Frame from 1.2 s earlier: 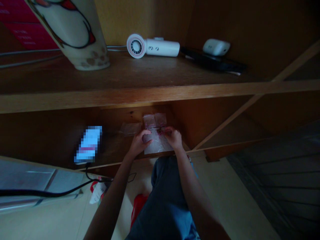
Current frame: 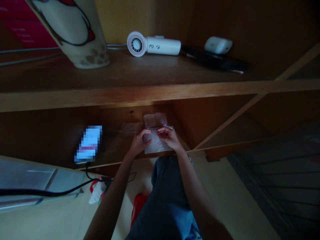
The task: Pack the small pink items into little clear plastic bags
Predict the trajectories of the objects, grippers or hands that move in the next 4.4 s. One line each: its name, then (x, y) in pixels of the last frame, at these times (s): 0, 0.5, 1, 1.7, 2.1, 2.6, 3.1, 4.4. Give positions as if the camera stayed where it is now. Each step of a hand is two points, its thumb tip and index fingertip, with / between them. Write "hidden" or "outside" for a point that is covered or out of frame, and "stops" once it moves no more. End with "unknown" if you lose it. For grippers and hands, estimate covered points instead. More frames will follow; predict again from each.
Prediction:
right hand: (158, 136)/(158, 132) (165, 132)/(163, 129) (165, 133)/(163, 131) (163, 134)/(162, 131) (163, 132)/(162, 129) (158, 135)/(158, 131) (160, 132)/(159, 130) (159, 130)/(158, 130)

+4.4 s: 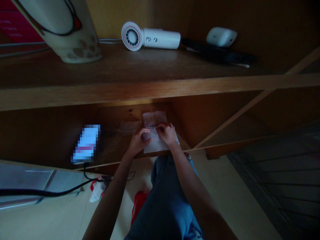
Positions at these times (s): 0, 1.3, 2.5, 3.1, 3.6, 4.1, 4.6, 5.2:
left hand: (151, 139)/(150, 133) (151, 138)/(150, 132) (150, 136)/(148, 131) (147, 133)/(146, 128) stops
right hand: (159, 128)/(157, 129) (161, 128)/(159, 126) (154, 135)/(152, 129) (158, 130)/(159, 120) (159, 128)/(161, 122) (158, 130)/(160, 121) stops

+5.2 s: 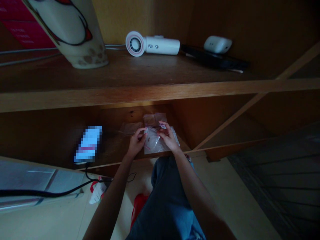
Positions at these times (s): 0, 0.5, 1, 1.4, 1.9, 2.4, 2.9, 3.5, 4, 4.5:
left hand: (147, 135)/(147, 130) (148, 135)/(148, 131) (149, 136)/(149, 132) (150, 137)/(150, 132) (150, 137)/(150, 133) (150, 137)/(150, 133) (151, 138)/(150, 135) (151, 138)/(151, 138) stops

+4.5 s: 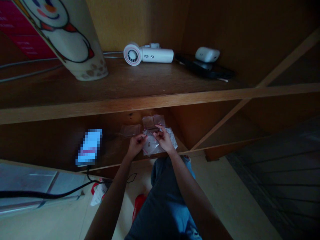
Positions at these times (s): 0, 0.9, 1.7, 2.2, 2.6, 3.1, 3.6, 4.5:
small clear plastic zip bag: (151, 142) (146, 133) (153, 123) (160, 120) stops
left hand: (148, 138)/(148, 140) (140, 133)/(140, 133) (140, 133)/(139, 130) (141, 135)/(141, 131) stops
right hand: (154, 133)/(155, 126) (148, 140)/(152, 126) (159, 128)/(158, 123) (161, 126)/(160, 121) (159, 127)/(160, 121) (164, 125)/(160, 121) (155, 131)/(153, 128) (153, 133)/(149, 132)

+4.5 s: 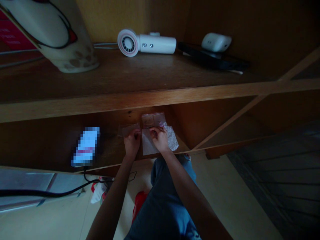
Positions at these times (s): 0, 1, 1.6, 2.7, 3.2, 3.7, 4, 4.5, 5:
small clear plastic zip bag: (130, 129) (131, 131) (144, 133) (148, 136) stops
left hand: (139, 134)/(141, 132) (138, 131)/(138, 127) (144, 135)/(147, 129) (152, 142)/(150, 129) stops

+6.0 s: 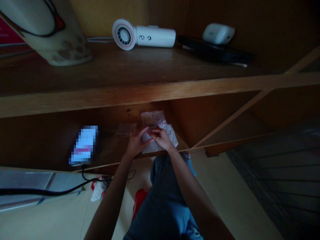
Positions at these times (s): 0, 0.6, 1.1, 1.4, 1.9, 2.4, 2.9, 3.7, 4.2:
right hand: (150, 134)/(147, 135) (155, 129)/(153, 129) (163, 129)/(161, 129) (164, 129)/(162, 129) (162, 129)/(161, 129) (152, 133)/(150, 134) (153, 132)/(152, 133) (163, 131)/(161, 130) (155, 132)/(153, 132)

